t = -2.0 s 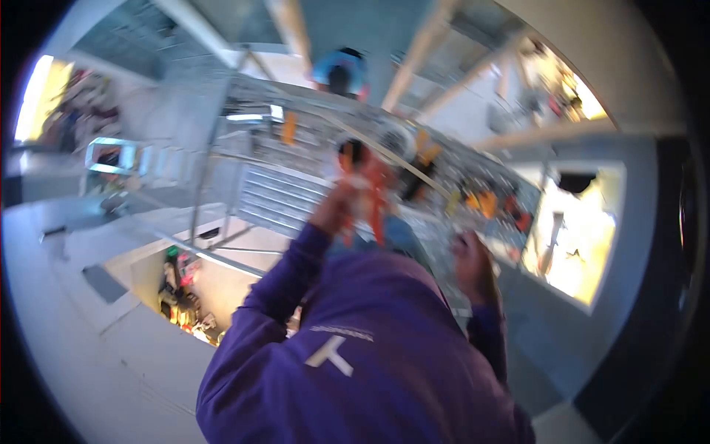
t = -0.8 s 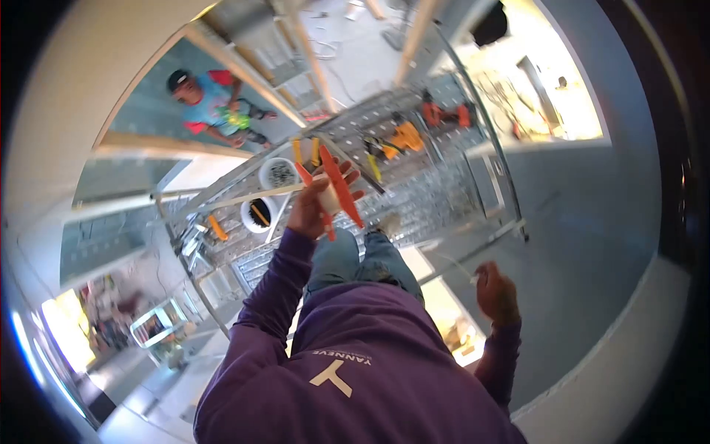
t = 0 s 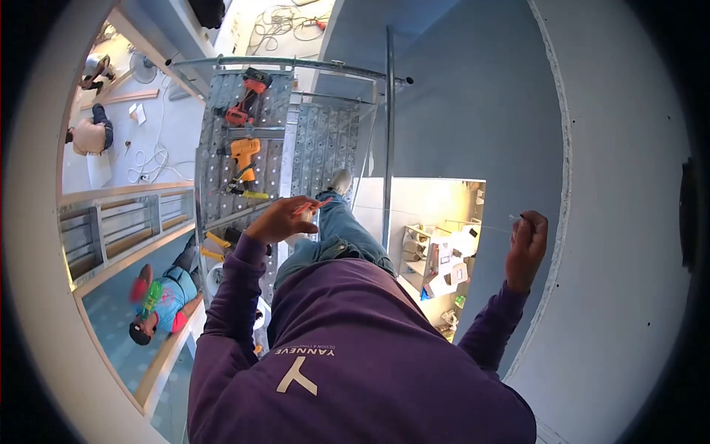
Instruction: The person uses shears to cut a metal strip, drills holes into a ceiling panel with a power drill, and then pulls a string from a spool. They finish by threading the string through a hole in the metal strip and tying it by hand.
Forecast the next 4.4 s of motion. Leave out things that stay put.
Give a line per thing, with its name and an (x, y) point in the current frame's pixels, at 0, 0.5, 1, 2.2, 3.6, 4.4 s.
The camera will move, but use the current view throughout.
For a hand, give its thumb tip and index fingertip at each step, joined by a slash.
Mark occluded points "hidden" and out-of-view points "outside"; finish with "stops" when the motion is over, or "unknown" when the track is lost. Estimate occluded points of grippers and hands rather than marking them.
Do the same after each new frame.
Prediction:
orange string spool: (309, 209) (360, 146) (365, 106) (358, 19) outside hidden
thin white string: (444, 220) (515, 149) (521, 123) hidden outside hidden
left hand: (317, 230)/(318, 207) (368, 150)/(364, 143) (363, 90)/(366, 98) (355, 12)/(356, 24) outside outside
right hand: (525, 220)/(521, 215) (567, 143)/(564, 141) (551, 92)/(550, 89) outside outside outside

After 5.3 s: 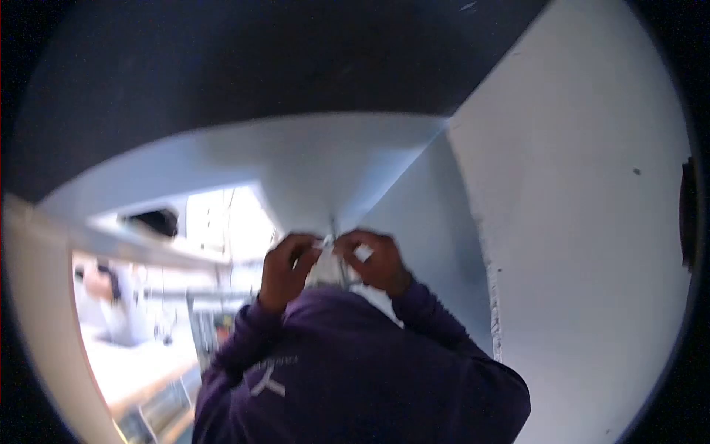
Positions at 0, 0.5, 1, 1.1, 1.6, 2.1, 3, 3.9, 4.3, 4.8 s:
thin white string: (326, 243) (320, 247) (314, 254) (315, 256) (315, 256) (315, 256) (324, 257) (329, 259) (326, 261) (322, 266)
left hand: (316, 252)/(313, 243) (312, 249)/(313, 245) (307, 255)/(309, 248) (306, 256)/(309, 249) (307, 258)/(311, 253) (314, 264)/(312, 259) (321, 266)/(318, 261) (321, 267)/(319, 260) (320, 269)/(318, 263) (317, 272)/(316, 265)
right hand: (339, 252)/(337, 242) (326, 250)/(327, 242) (319, 258)/(321, 250) (319, 259)/(320, 253) (319, 257)/(320, 252) (318, 260)/(324, 254) (327, 258)/(331, 253) (329, 261)/(333, 256) (326, 260)/(331, 257) (327, 265)/(331, 263)

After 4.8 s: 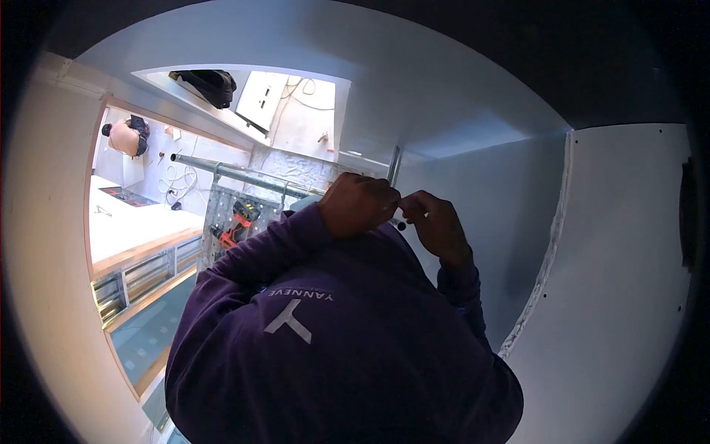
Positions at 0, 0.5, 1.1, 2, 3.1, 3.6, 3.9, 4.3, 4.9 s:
thin white string: (398, 204) (395, 206) (402, 188) hidden (634, 275) hidden hidden hidden hidden
left hand: (391, 208)/(392, 200) (389, 208)/(389, 200) (388, 170)/(398, 176) (415, 175)/(419, 179) (634, 266)/(635, 269) unknown
right hand: (404, 205)/(407, 204) (402, 208)/(407, 203) (424, 190)/(415, 189) (473, 198)/(472, 197) (629, 289)/(648, 278) unknown

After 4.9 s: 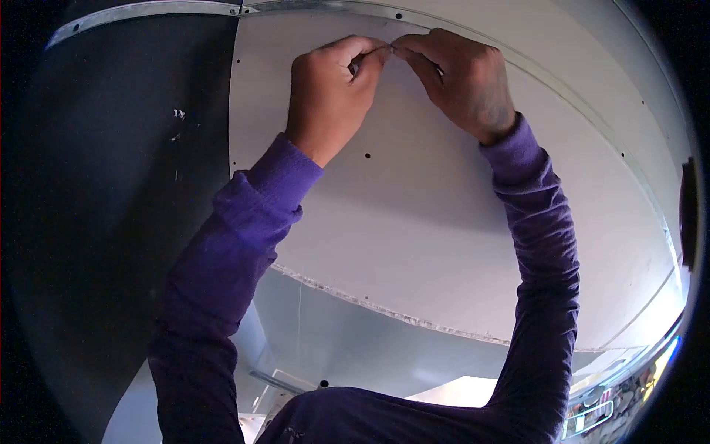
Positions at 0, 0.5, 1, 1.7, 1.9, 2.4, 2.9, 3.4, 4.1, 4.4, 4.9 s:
thin white string: (390, 53) (296, 296) (307, 294) (314, 290) (315, 292) (317, 282) (314, 257) (317, 240) stops
small dark screw: hidden hidden hidden hidden hidden hidden (406, 8) (408, 8) (400, 9) (399, 8) (390, 15)
left hand: (383, 53)/(383, 50) (374, 39)/(373, 40) (384, 35)/(387, 42) (384, 25)/(389, 32) stops
right hand: (405, 58)/(403, 48) (409, 32)/(405, 15) (470, 35)/(468, 12) (518, 68)/(498, 43) (498, 47)/(482, 33) (412, 6)/(426, 7) (412, 9)/(413, 5) (407, 11)/(412, 8) (403, 12)/(408, 10) (397, 13)/(407, 12) (390, 7)/(396, 6)

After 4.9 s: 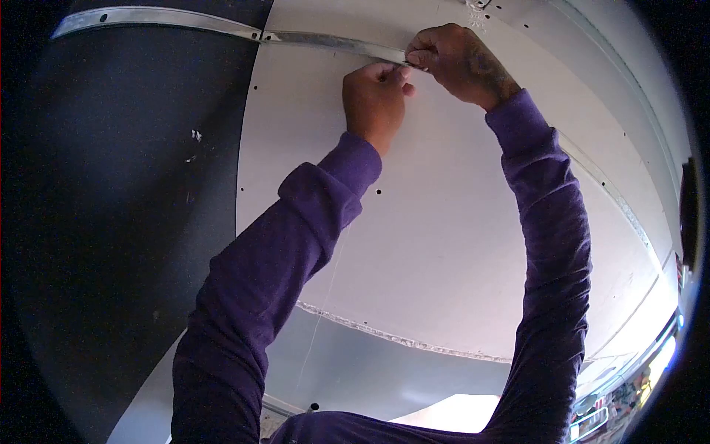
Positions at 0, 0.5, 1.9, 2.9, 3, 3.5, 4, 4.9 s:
thin white string: (334, 266) (330, 261) (360, 206) (360, 208) (359, 208) (360, 210) (358, 210) (357, 217)
left hand: (408, 69)/(408, 77) (402, 70)/(394, 74) (395, 56)/(388, 52) (402, 52)/(398, 52) stops
right hand: (413, 56)/(417, 54) (414, 53)/(417, 50) (425, 48)/(423, 50) (424, 56)/(435, 66) (422, 57)/(435, 66) (420, 57)/(434, 66) (427, 56)/(432, 62) (435, 61)/(430, 63)

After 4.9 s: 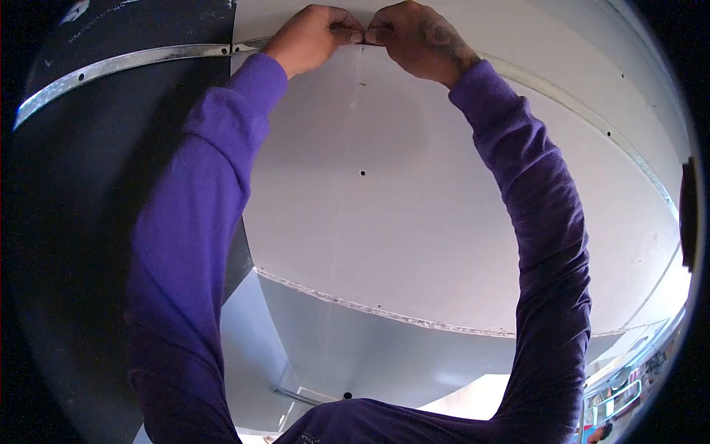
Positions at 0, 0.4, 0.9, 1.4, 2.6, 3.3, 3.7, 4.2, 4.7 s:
thin white string: (343, 200) (343, 200) (343, 203) (342, 204) (340, 210) (339, 213) (342, 217) stops
left hand: (356, 36)/(355, 34) (359, 35)/(359, 36) (350, 33)/(352, 33) (358, 37)/(358, 34) (357, 29)/(359, 29) (353, 32)/(359, 28) (349, 35)/(353, 30) (338, 28)/(346, 20) (338, 32)/(358, 25)
right hand: (388, 33)/(387, 37) (392, 36)/(390, 39) (385, 34)/(382, 36) (388, 35)/(387, 39) (378, 38)/(385, 42) (376, 33)/(388, 42) (376, 34)/(386, 41) (368, 35)/(371, 37) (362, 30)/(379, 32)

